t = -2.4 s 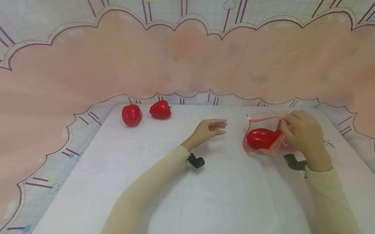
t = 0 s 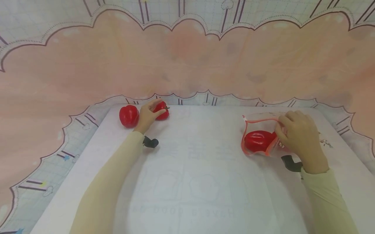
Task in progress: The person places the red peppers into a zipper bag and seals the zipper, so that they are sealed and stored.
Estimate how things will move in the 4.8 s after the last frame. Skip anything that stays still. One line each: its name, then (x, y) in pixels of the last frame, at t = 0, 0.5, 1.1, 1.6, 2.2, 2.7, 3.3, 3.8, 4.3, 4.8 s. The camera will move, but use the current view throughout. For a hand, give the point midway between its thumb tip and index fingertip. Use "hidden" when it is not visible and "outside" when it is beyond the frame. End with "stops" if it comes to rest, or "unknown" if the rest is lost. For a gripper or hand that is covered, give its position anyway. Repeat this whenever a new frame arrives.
red bell pepper: (161, 110) (159, 110) (159, 111) (159, 111) (161, 111) (162, 110) (163, 111) (163, 111) (164, 111) (177, 113)
left hand: (160, 104) (155, 104) (155, 105) (152, 107) (151, 109) (153, 110) (154, 112) (155, 112) (155, 111) (168, 112)
right hand: (275, 123) (276, 123) (274, 123) (271, 123) (269, 125) (271, 124) (271, 125) (268, 125) (269, 128) (270, 128)

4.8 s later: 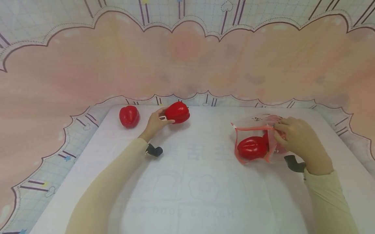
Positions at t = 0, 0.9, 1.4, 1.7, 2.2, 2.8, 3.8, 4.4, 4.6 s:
red bell pepper: (177, 113) (209, 130) (221, 136) (225, 145) (229, 146) (233, 145) (242, 150) (248, 158) (249, 154)
red bell pepper: (252, 148) (252, 148) (252, 148) (252, 148) (256, 147) (258, 145) (265, 147) (265, 146) (264, 142)
left hand: (168, 113) (199, 130) (210, 135) (215, 142) (219, 145) (222, 144) (232, 148) (237, 154) (238, 151)

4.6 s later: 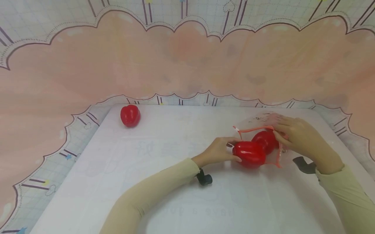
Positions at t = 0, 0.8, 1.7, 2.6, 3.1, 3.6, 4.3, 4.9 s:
red bell pepper: (250, 153) (256, 151) (258, 149) (259, 150) (255, 147) stops
red bell pepper: (265, 141) (267, 137) (267, 136) (265, 136) stops
left hand: (239, 150) (245, 148) (247, 148) (248, 149) (244, 145) (244, 144) (236, 141) (213, 133)

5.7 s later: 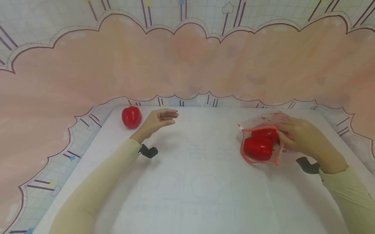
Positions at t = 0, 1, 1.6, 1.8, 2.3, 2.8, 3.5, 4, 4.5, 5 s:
left hand: (173, 116) (129, 103) (124, 106) (124, 108) (123, 112) (125, 116) stops

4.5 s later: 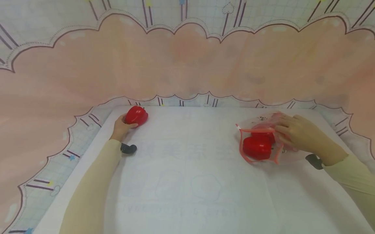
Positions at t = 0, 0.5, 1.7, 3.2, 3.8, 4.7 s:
red bell pepper: (137, 116) (137, 116) (140, 114) (165, 119) (183, 126) (216, 135)
left hand: (128, 118) (128, 117) (131, 114) (156, 119) (173, 125) (206, 133)

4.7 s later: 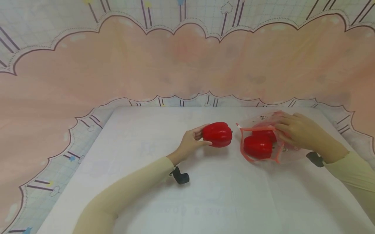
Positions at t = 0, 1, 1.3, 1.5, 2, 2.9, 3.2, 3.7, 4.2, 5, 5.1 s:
red bell pepper: (258, 147) (258, 147) (258, 147) (258, 147) (265, 146) (269, 144) (269, 144) (271, 143) (274, 144) hidden hidden
red bell pepper: (217, 135) (233, 144) (234, 149) (235, 148) (239, 146) (248, 145) (247, 144) (251, 144) (255, 144) (260, 143) (260, 143)
left hand: (207, 132) (223, 142) (225, 145) (226, 145) (230, 142) (239, 141) (237, 141) (240, 139) (243, 139) (246, 137) (246, 136)

